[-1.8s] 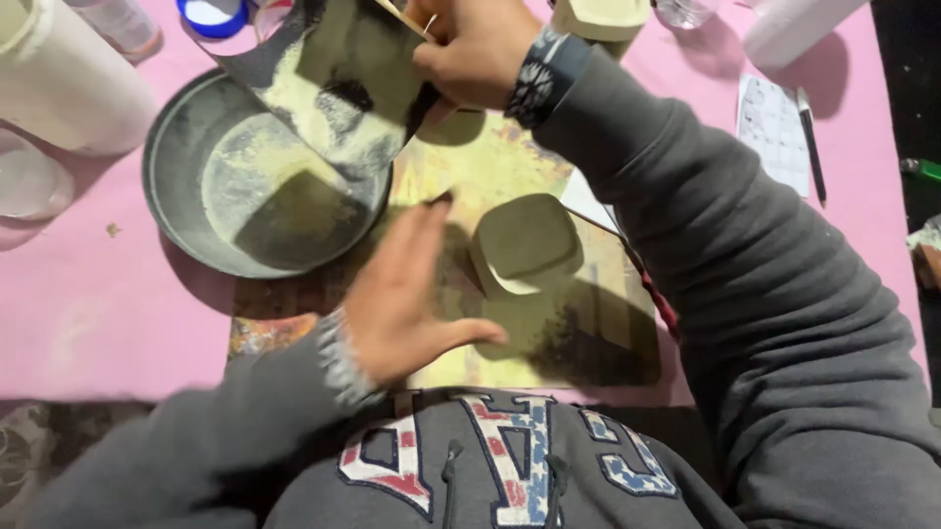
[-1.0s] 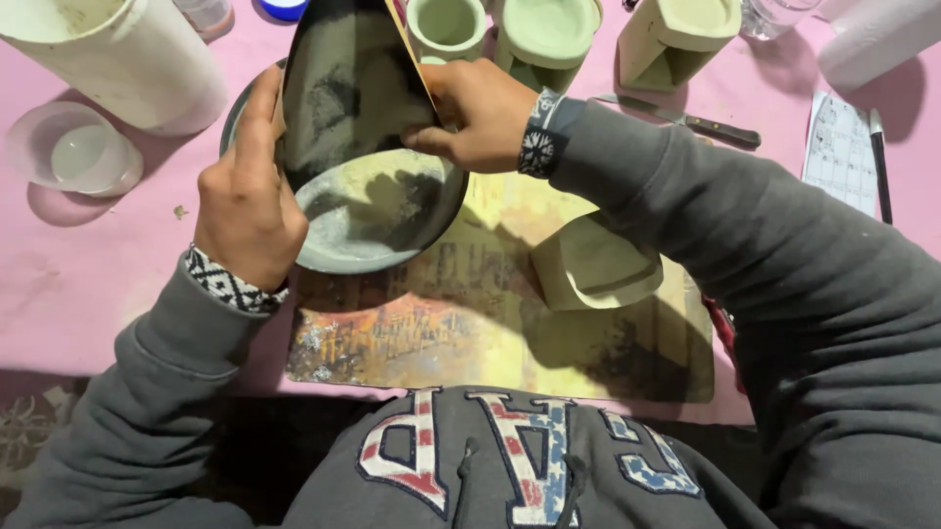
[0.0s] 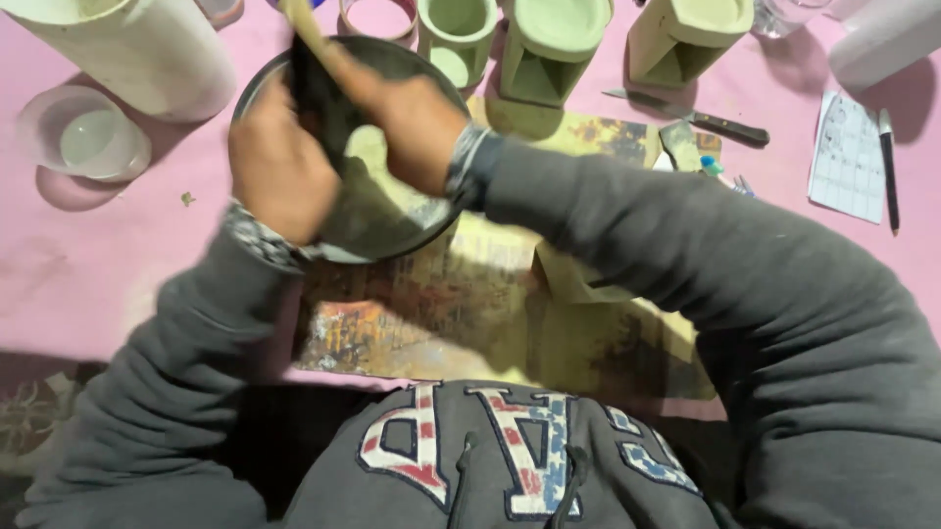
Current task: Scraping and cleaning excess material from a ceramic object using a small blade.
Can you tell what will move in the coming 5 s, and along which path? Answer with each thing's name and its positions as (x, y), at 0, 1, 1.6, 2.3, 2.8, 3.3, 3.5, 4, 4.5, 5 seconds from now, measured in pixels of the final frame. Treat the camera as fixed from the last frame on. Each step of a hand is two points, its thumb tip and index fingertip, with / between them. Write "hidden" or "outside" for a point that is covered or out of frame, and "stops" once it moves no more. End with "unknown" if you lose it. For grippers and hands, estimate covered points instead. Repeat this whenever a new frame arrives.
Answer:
black sandpaper sheet with tan backing: (316, 81) (325, 106) (344, 93) (391, 113) (324, 126) (438, 176) (493, 172) (585, 168) (661, 156) (661, 156)
pale square ceramic burner: (578, 279) (578, 279) (578, 279) (578, 279) (578, 279) (636, 249) (665, 257) (695, 304) (673, 295) (579, 279)
left hand: (293, 123)/(291, 84) (294, 117)/(303, 101) (301, 137)/(295, 137) (297, 176)/(323, 134) (249, 176)/(250, 158) (352, 203)/(359, 197) (406, 201)/(420, 179) (512, 195)/(516, 173) (559, 294)/(541, 217) (565, 336)/(546, 229)
right hand: (396, 129)/(322, 38) (390, 167)/(339, 119) (423, 129)/(372, 80) (469, 141)/(470, 135) (566, 224)/(560, 116) (602, 311)/(602, 183) (622, 317)/(635, 204) (661, 365)/(679, 239) (650, 353)/(671, 231) (569, 336)/(596, 220)

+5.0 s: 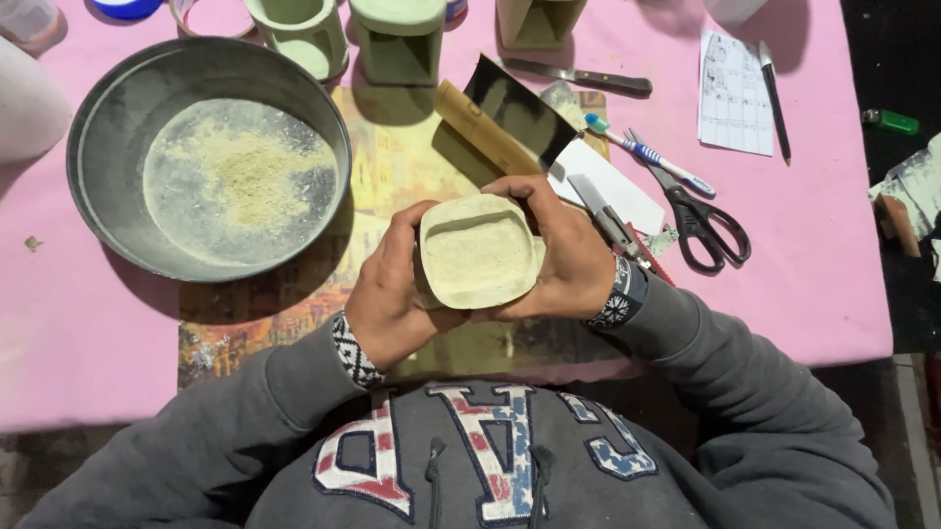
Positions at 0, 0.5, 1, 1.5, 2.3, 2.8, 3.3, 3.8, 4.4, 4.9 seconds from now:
round gray metal pan: (210, 160) (210, 160) (210, 160) (246, 146) (458, 199) (469, 240) stops
pale square ceramic burner: (478, 253) (469, 249) (466, 244) (483, 228) (518, 229) (453, 209) (431, 213) (431, 226) (432, 205) (417, 210)
red utility knife: (623, 238) (623, 238) (623, 238) (623, 238) (623, 238) (623, 238) (647, 259) (684, 249) (572, 195) (553, 177)
left hand: (478, 311)/(440, 206) (472, 311)/(428, 198) (244, 264)/(102, 191) (250, 247)/(89, 145) (423, 311)/(330, 198) (450, 213)/(456, 162) (369, 188)/(440, 183) (404, 224)/(454, 188) (406, 192)/(448, 187) (392, 196)/(437, 197)
right hand: (481, 311)/(489, 189) (483, 320)/(492, 181) (512, 331)/(527, 218) (478, 289)/(491, 184) (529, 271)/(506, 193) (500, 208)/(482, 213) (659, 292)/(677, 270) (676, 289)/(693, 251) (570, 177)/(549, 188) (546, 155)/(551, 207)

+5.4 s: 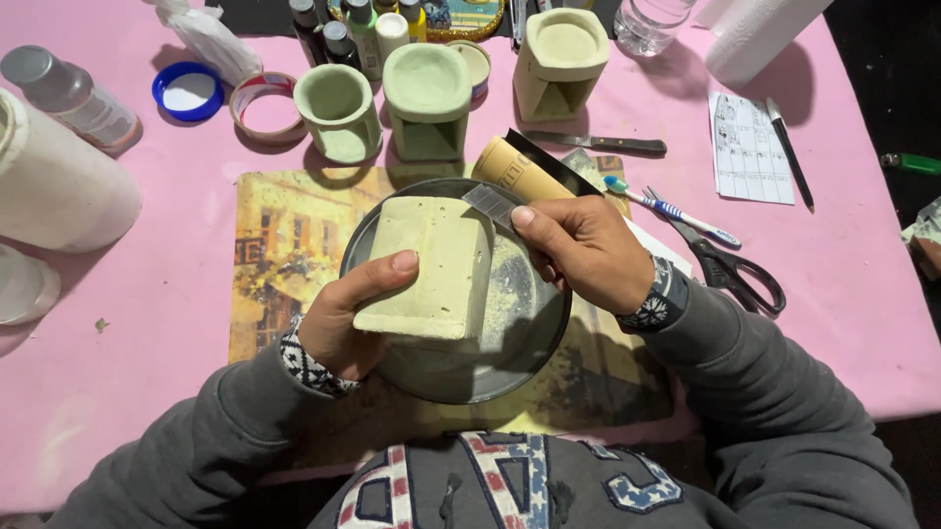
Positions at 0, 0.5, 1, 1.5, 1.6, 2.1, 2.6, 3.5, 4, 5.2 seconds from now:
red utility knife: (529, 232) (523, 232) (512, 265) (522, 236) (522, 237) (520, 238) (518, 245) (513, 264) (506, 285) (510, 260)
right hand: (523, 212)/(543, 265) (517, 214)/(534, 266) (505, 255)/(532, 307) (515, 217)/(532, 273) (515, 220)/(534, 275) (513, 220)/(532, 276) (510, 228)/(527, 284) (502, 255)/(528, 309) (494, 278)/(524, 325) (501, 242)/(516, 300)

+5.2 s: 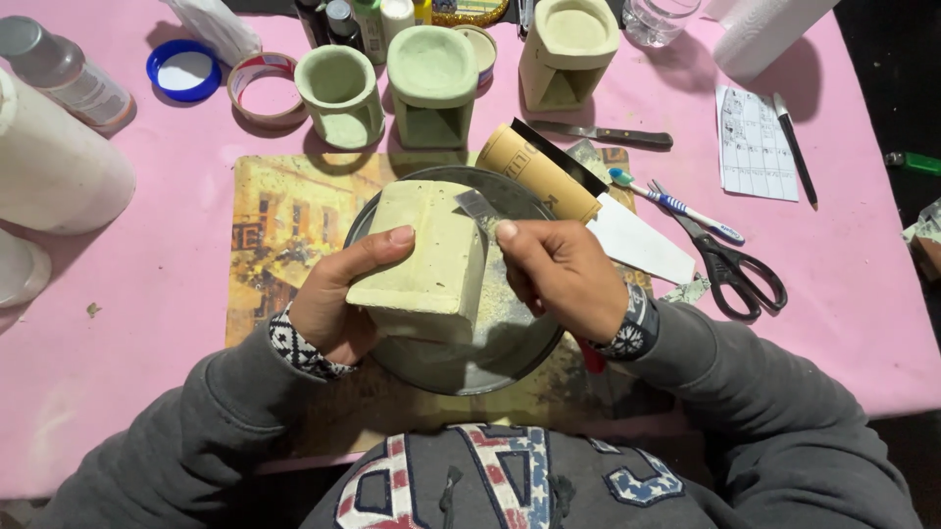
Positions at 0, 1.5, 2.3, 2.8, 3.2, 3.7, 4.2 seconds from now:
red utility knife: (516, 245) (501, 301) (501, 273) (500, 302) (503, 291) (515, 235) (518, 237)
left hand: (400, 232)/(441, 228) (388, 216)/(431, 216) (388, 216)/(429, 217) (392, 224)/(432, 223) (395, 224)/(434, 227) (396, 231)/(435, 232) (397, 235)/(439, 234)
right hand: (507, 227)/(521, 287) (489, 289)/(518, 342) (491, 261)/(515, 314) (489, 289)/(523, 340) (491, 284)/(526, 331) (503, 218)/(526, 273) (509, 217)/(524, 278)

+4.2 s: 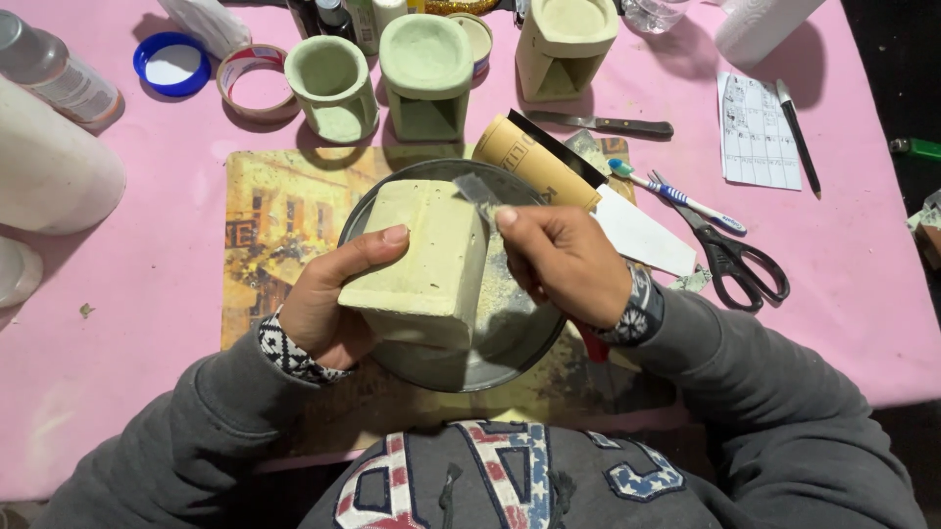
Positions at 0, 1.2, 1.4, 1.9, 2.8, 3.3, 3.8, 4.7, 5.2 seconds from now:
red utility knife: (516, 232) (520, 215) (512, 243) (532, 214) (524, 242) (527, 240) (526, 230) (526, 212) (546, 244)
left hand: (394, 231)/(437, 230) (398, 234)/(438, 232) (400, 236)/(440, 236) (404, 246)/(443, 244) (409, 248)/(448, 246) (407, 246)/(443, 241) (394, 232)/(446, 238) (384, 220)/(446, 229) (350, 209)/(425, 207)
right hand: (507, 212)/(523, 273) (506, 206)/(524, 258) (496, 236)/(521, 279) (510, 206)/(540, 240) (499, 233)/(536, 266) (503, 232)/(538, 261) (504, 224)/(536, 259) (508, 201)/(526, 244) (536, 190)/(525, 242)

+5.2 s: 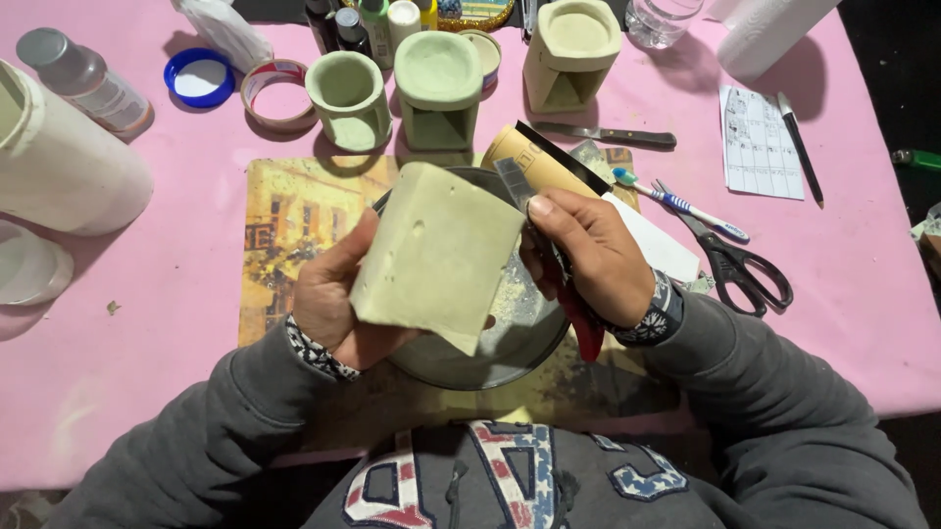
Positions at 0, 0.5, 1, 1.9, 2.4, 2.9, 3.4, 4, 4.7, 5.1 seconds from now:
pale square ceramic burner: (438, 257) (433, 279) (429, 279) (425, 268) (423, 267) (422, 263) (421, 263) (416, 254) (426, 258) (429, 261)
red utility knife: (551, 253) (550, 246) (563, 236) (534, 265) (541, 249) (547, 230) (538, 241) (518, 300) (579, 215) (576, 218)
left hand: (362, 218)/(434, 217) (373, 228)/(462, 232) (389, 257)/(452, 247) (392, 243)/(443, 236) (393, 243)/(444, 237) (390, 241)/(435, 234) (391, 240)/(437, 236) (383, 226)/(436, 220) (363, 217)/(419, 213) (369, 235)/(424, 226)
right hand: (542, 201)/(532, 250) (538, 201)/(535, 243) (533, 227)/(541, 237) (510, 265)/(523, 275) (514, 245)/(529, 258) (517, 222)/(529, 238) (510, 234)/(528, 248) (491, 302)/(506, 307) (550, 207)/(558, 218) (545, 214)/(555, 225)

